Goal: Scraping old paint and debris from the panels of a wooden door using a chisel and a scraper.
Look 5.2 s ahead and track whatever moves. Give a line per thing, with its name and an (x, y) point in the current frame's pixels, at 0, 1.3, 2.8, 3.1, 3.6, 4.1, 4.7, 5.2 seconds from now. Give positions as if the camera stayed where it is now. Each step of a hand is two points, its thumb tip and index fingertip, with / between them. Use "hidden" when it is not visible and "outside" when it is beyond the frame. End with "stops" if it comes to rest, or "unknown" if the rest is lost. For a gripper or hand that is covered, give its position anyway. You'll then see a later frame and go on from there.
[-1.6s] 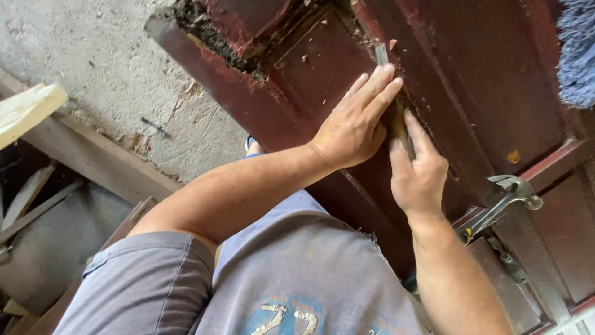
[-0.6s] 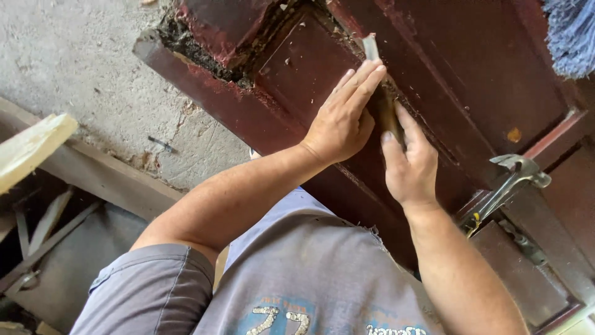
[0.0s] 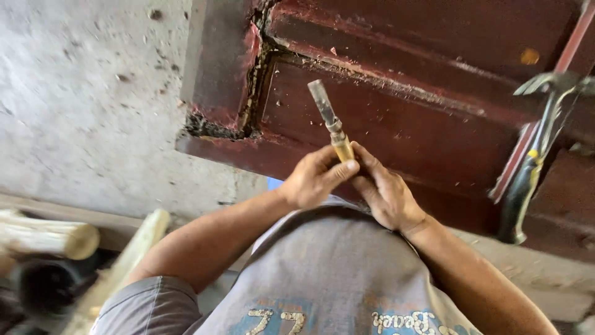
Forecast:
wooden-handled chisel: (337, 135) (249, 53) (338, 58) (349, 62) (352, 69) (393, 78) (419, 85) (314, 75)
left hand: (366, 164)/(365, 159) (226, 67)/(229, 63) (325, 67)/(328, 54) (333, 69)/(335, 57) (336, 78)/(341, 63) (379, 83)/(379, 76) (402, 89)/(410, 78) (290, 78)/(305, 63)
right hand: (355, 180)/(354, 143) (232, 76)/(230, 44) (332, 65)/(337, 43) (340, 68)/(345, 51) (342, 74)/(351, 52) (383, 78)/(395, 62) (410, 87)/(420, 71) (423, 112)/(431, 98)

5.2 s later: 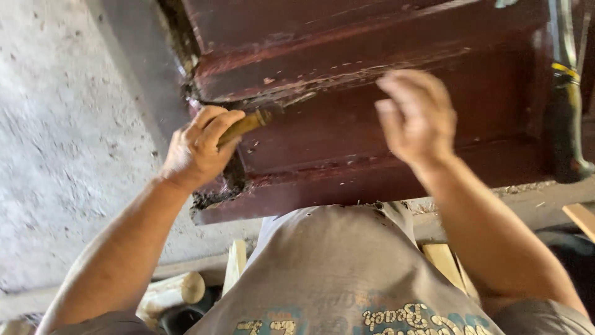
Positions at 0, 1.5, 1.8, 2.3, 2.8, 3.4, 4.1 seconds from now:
wooden-handled chisel: (260, 117) (258, 106) (251, 106) (247, 108) (287, 96) (300, 94) (342, 84)
left hand: (241, 133)/(244, 115) (244, 120)/(254, 106) (234, 118)/(240, 109) (233, 117)/(242, 108) (271, 107)/(284, 95) (284, 106)/(297, 93) (319, 100)/(337, 83)
right hand: (382, 104)/(384, 85) (451, 73)/(466, 55) (452, 72)/(467, 53) (452, 72)/(469, 51) (455, 72)/(469, 51) (459, 70)/(474, 46) (476, 69)/(501, 41)

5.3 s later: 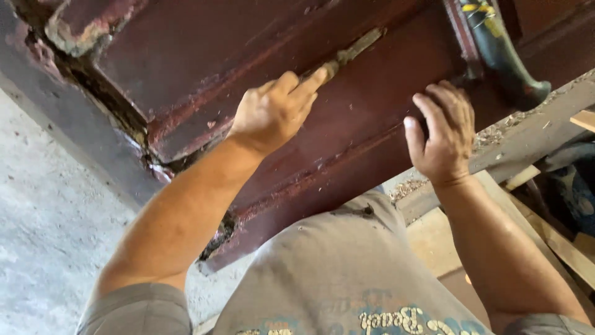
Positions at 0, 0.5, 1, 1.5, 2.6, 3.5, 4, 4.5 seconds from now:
wooden-handled chisel: (332, 68) (338, 66) (302, 160) (322, 163) (364, 96) (361, 103) (369, 95) (380, 110)
left hand: (311, 95)/(325, 71) (317, 94)/(326, 75) (284, 180)/(289, 163) (304, 184)/(308, 164) (378, 125)/(359, 141) (368, 124)/(359, 139) (375, 124)/(360, 125) (376, 142)/(359, 134)
right hand: (409, 117)/(416, 96) (431, 119)/(424, 116) (434, 119)/(431, 112) (426, 119)/(422, 116) outside outside unknown

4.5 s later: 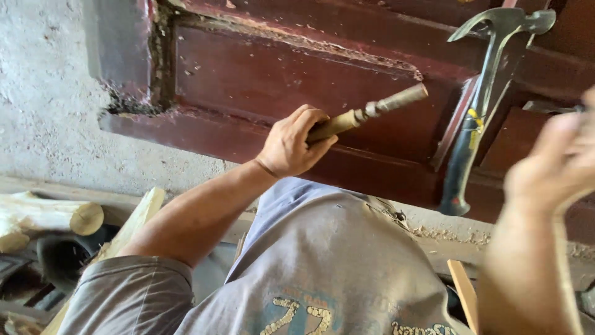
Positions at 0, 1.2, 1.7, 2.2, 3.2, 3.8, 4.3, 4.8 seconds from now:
wooden-handled chisel: (357, 116) (246, 42) (243, 38) (255, 38) (256, 37) (237, 81) (237, 41) (247, 45)
left hand: (333, 138)/(328, 119) (231, 56)/(218, 38) (225, 51)/(211, 31) (234, 50)/(225, 28) (227, 46)/(234, 26) (207, 85)/(218, 63) (213, 52)/(220, 24) (225, 60)/(232, 32)
right hand: (564, 120)/(578, 102) (345, 165)/(357, 153) (345, 154)/(359, 145) (346, 154)/(358, 143) stops

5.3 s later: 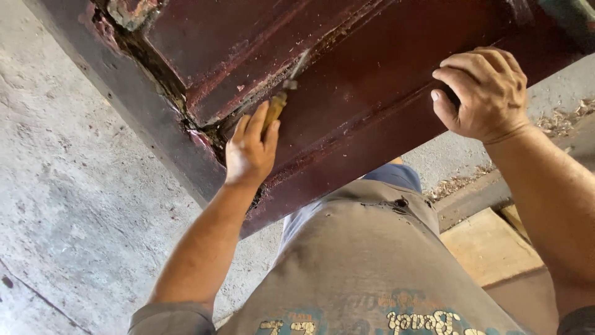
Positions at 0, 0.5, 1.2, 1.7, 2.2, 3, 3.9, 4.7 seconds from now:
wooden-handled chisel: (280, 100) (289, 94) (303, 85) (305, 82) (330, 54) (366, 25) (297, 80) (332, 136)
left hand: (275, 123)/(265, 106) (284, 118)/(273, 100) (297, 111)/(286, 90) (300, 105)/(289, 86) (320, 83)/(311, 60) (356, 57)/(348, 33) (292, 104)/(280, 84) (364, 150)/(367, 139)
right hand: (435, 86)/(435, 72) (436, 86)/(438, 73) (437, 87)/(441, 74) (438, 87)/(441, 73) (437, 86)/(440, 72) (443, 81)/(446, 70) (441, 81)/(437, 72) (403, 159)/(386, 112)

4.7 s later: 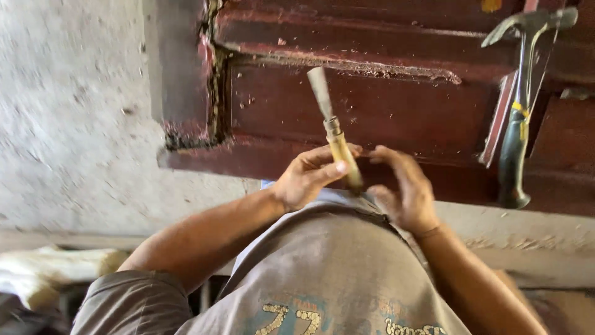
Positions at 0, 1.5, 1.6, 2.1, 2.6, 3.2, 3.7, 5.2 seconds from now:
wooden-handled chisel: (336, 136) (332, 88) (320, 87) (319, 93) (284, 85) (292, 86) (284, 86) (276, 87)
left hand: (352, 163)/(358, 157) (367, 120)/(326, 91) (356, 113)/(314, 89) (338, 119)/(317, 91) (320, 108)/(285, 82) (324, 118)/(291, 85) (318, 119)/(283, 84) (271, 81)/(254, 68)
right hand: (368, 190)/(379, 149) (354, 102)/(341, 82) (340, 103)/(328, 83) (336, 108)/(330, 86) (300, 101)/(292, 79) (312, 101)/(297, 81) (302, 100)/(288, 82) (293, 117)/(282, 83)

